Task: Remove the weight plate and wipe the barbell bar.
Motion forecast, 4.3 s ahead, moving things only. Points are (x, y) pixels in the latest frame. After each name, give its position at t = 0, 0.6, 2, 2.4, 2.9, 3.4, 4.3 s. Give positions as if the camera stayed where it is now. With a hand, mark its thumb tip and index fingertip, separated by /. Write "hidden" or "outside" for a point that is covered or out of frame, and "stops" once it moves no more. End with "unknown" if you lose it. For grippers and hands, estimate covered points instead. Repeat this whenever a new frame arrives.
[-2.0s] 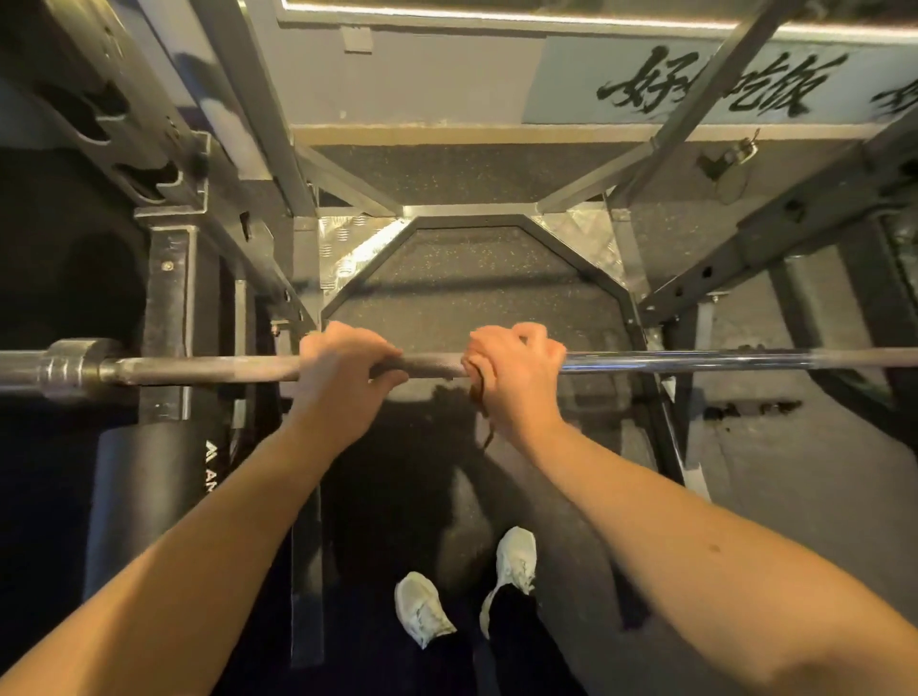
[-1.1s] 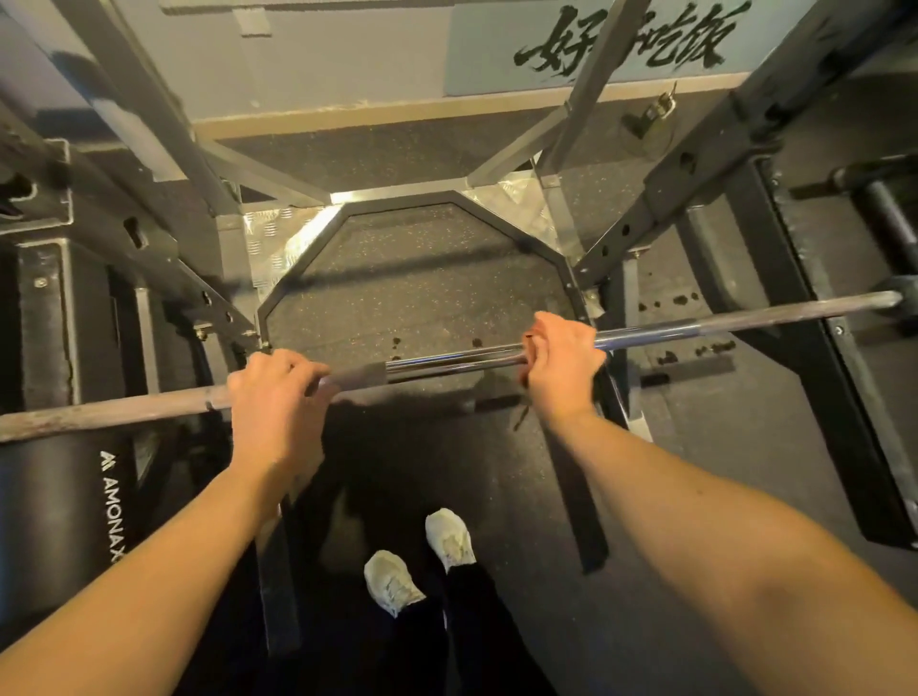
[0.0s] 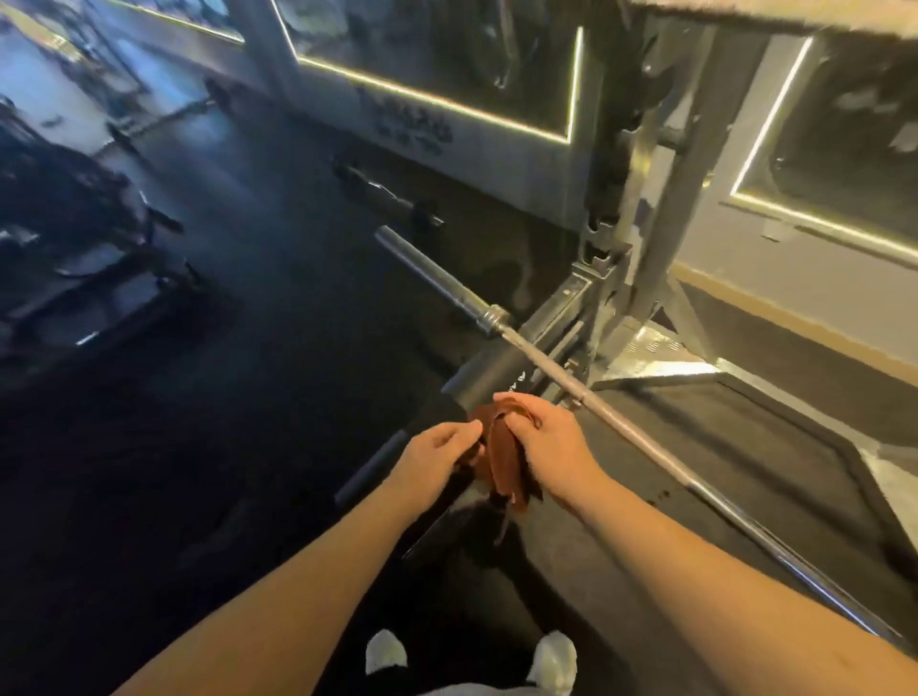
reddish-brown cloth: (501, 449) (263, 493) (470, 306) (498, 309) (502, 312) (520, 289) (529, 289)
steel barbell bar: (760, 538) (760, 538) (760, 538) (754, 528) (778, 531) (790, 518) (795, 517)
left hand: (478, 426)/(485, 434) (245, 485)/(242, 491) (453, 304)/(459, 296) (458, 303)/(470, 285) (475, 298)/(480, 290) (478, 294)/(492, 278) (493, 294)/(497, 288)
right hand: (515, 420)/(496, 401) (272, 446)/(263, 443) (492, 296)/(511, 291) (477, 309)/(505, 300) (482, 329)/(498, 312) (524, 283)/(526, 292) (535, 280)/(542, 290)

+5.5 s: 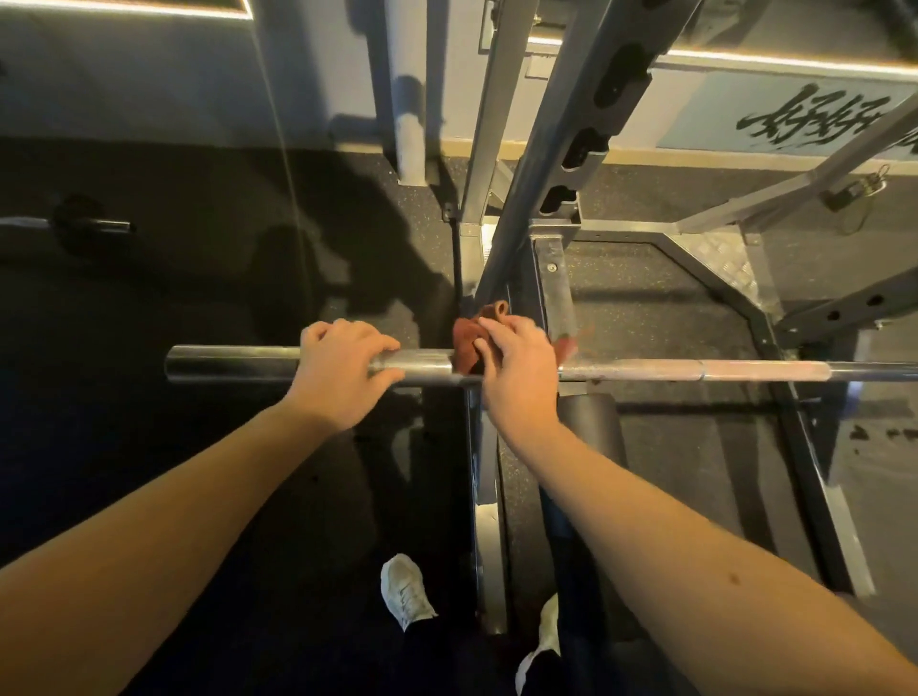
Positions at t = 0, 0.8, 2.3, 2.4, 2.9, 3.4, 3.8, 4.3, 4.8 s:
reddish-brown cloth: (485, 339) (345, 357) (259, 359) (329, 357) (381, 357) (476, 353) (463, 346) (450, 349) (254, 366)
steel barbell bar: (868, 372) (603, 380) (574, 387) (600, 384) (679, 388) (667, 390) (617, 381) (620, 381) (658, 390)
left hand: (402, 362)/(401, 340) (187, 365)/(166, 344) (186, 359)/(176, 358) (211, 360)/(176, 358) (216, 360)/(174, 355) (217, 341)/(172, 345) (224, 328)/(194, 327) (201, 348)/(208, 355) (174, 374)/(172, 358)
right hand: (487, 343)/(485, 322) (326, 372)/(324, 324) (251, 372)/(235, 332) (318, 372)/(308, 336) (361, 399)/(349, 335) (487, 397)/(464, 340) (442, 379)/(448, 329) (434, 365)/(443, 324) (247, 389)/(232, 337)

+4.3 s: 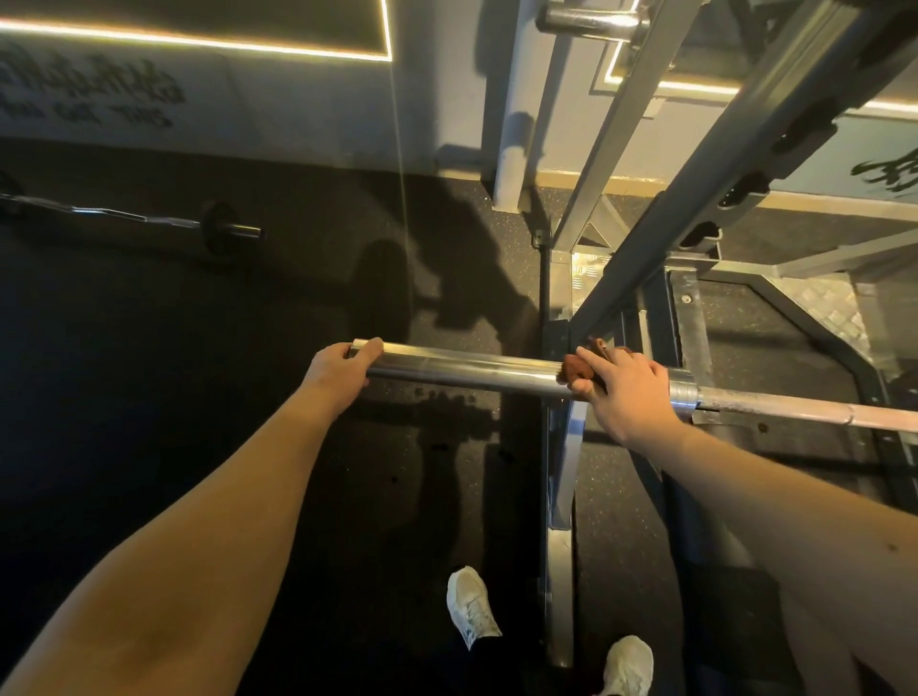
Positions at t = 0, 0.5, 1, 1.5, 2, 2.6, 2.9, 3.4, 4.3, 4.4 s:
reddish-brown cloth: (591, 366) (424, 361) (602, 378) (380, 355) (577, 374) (562, 368) (437, 362) (613, 380) (459, 367) (533, 372)
steel barbell bar: (818, 410) (866, 422) (849, 419) (748, 409) (836, 415) (857, 410) (848, 417) (862, 422) (833, 418) (848, 418)
left hand: (378, 340)/(373, 348) (354, 361)/(348, 347) (353, 360)/(351, 349) (333, 360)/(349, 357) (366, 355)/(354, 330) (370, 339)/(375, 339) (376, 333)/(374, 355) (355, 353)/(356, 337) (358, 334)/(371, 346) (358, 330)/(368, 345)
right hand: (576, 379)/(583, 342) (417, 380)/(409, 333) (588, 412)/(585, 362) (368, 377)/(355, 324) (569, 412)/(559, 359) (541, 409)/(545, 349) (436, 394)/(426, 332) (599, 426)/(600, 363) (455, 388)/(449, 331) (526, 400)/(522, 343)

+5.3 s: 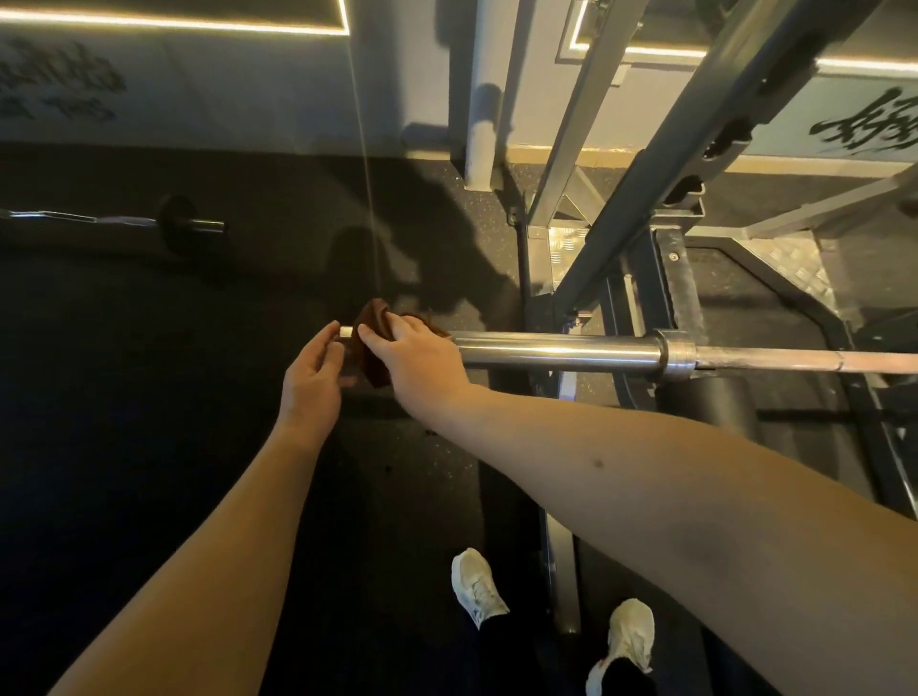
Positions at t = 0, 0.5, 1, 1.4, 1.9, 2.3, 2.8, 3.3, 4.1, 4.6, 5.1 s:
reddish-brown cloth: (382, 339) (612, 345) (454, 335) (473, 336) (556, 333) (377, 322) (572, 336) (913, 467) outside outside outside
steel barbell bar: (832, 360) (862, 359) (828, 355) (857, 355) (848, 351) (810, 348) outside stops
left hand: (335, 344)/(335, 321) (343, 336)/(349, 317) (343, 309)/(357, 331) (339, 337)/(345, 320) (342, 333)/(356, 323) (332, 317)/(359, 336) (434, 348)/(417, 318) outside/(906, 465) outside outside outside
right hand: (389, 362)/(366, 311) (579, 365)/(605, 325) (438, 365)/(435, 315) (464, 369)/(458, 322) (545, 365)/(543, 319) (366, 349)/(356, 301) (562, 368)/(552, 323) outside/(914, 416) outside outside outside

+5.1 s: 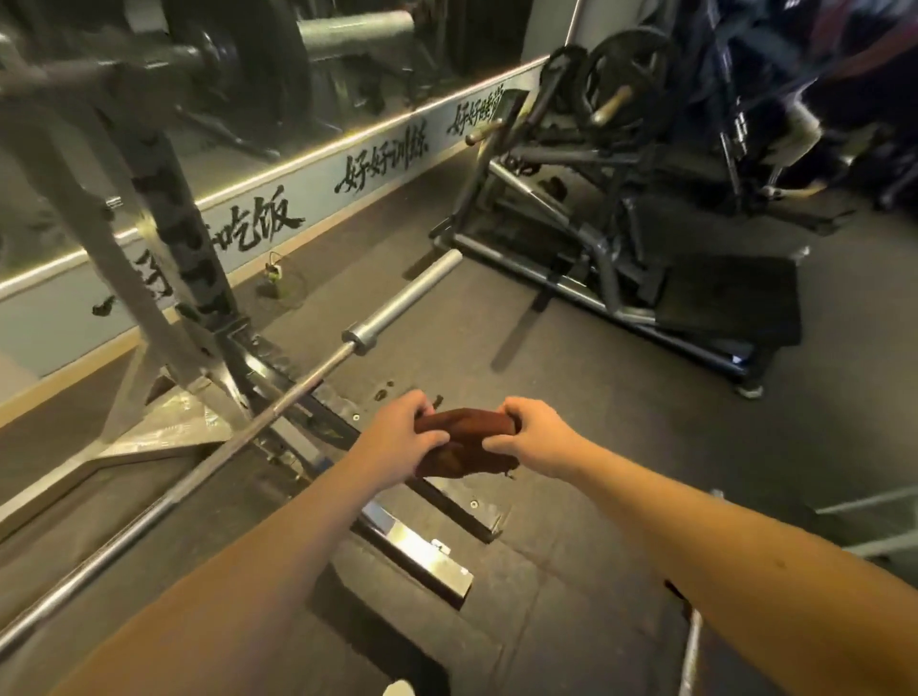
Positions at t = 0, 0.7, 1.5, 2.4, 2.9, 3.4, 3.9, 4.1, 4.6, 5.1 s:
reddish-brown cloth: (465, 441) (521, 275) (385, 10) (334, 31) (301, 35) (316, 34) (390, 19) (367, 25) (307, 25) (375, 19)
left hand: (446, 435)/(432, 431) (501, 270)/(497, 268) (358, 5)/outside outside outside outside (277, 23)/outside (289, 48)/outside (295, 57)/(259, 6) (289, 51)/(263, 8)
right hand: (483, 447)/(495, 436) (530, 261)/(536, 258) outside (322, 33)/outside (289, 41)/(258, 15) (303, 58)/(274, 6) (376, 1)/(368, 22) (336, 8)/(327, 23) (283, 12)/(277, 30) (358, 11)/(346, 24)

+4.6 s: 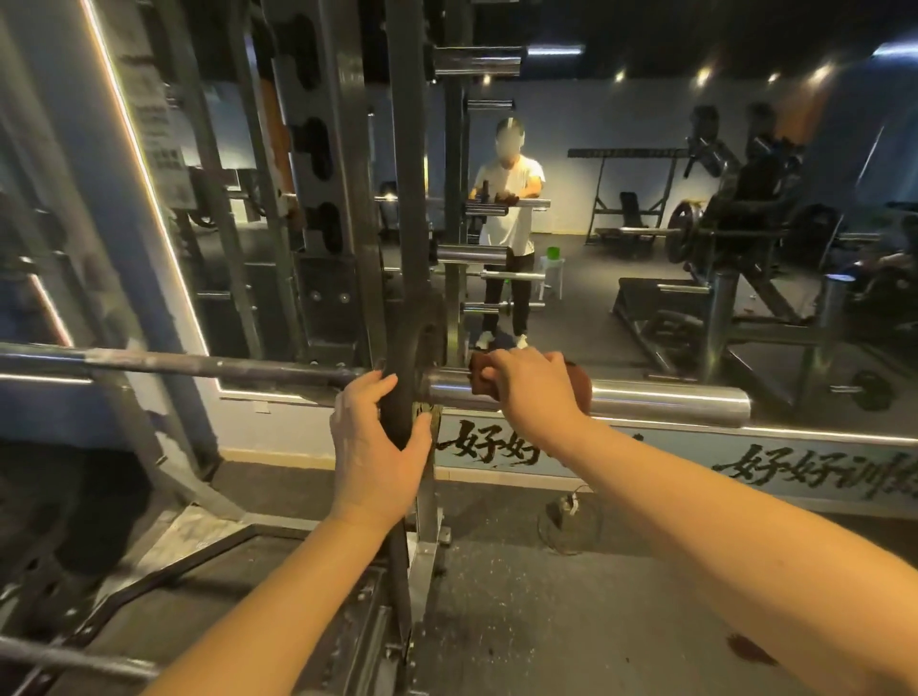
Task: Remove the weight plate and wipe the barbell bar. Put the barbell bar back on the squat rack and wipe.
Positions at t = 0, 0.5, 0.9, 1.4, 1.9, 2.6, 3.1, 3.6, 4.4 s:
reddish-brown cloth: (525, 379) (649, 394) (570, 369) (513, 344) (478, 347) (565, 351) (721, 369) outside outside
black weight plate: (410, 382) (410, 382) (409, 382) (412, 381) (397, 390) (504, 400) (663, 401) (833, 553) outside
left hand: (425, 420)/(388, 374) (422, 412)/(392, 376) (428, 412)/(391, 370) (432, 394)/(393, 353) (432, 421)/(384, 379) (552, 428)/(534, 376) (780, 448)/(761, 404) (858, 556)/(824, 517) outside
right hand: (489, 365)/(487, 374) (616, 381)/(602, 385) (569, 357)/(536, 320) (450, 327)/(449, 293) (440, 342)/(418, 319) (522, 348)/(511, 334) (680, 362)/(672, 348) (901, 517)/(903, 511) outside

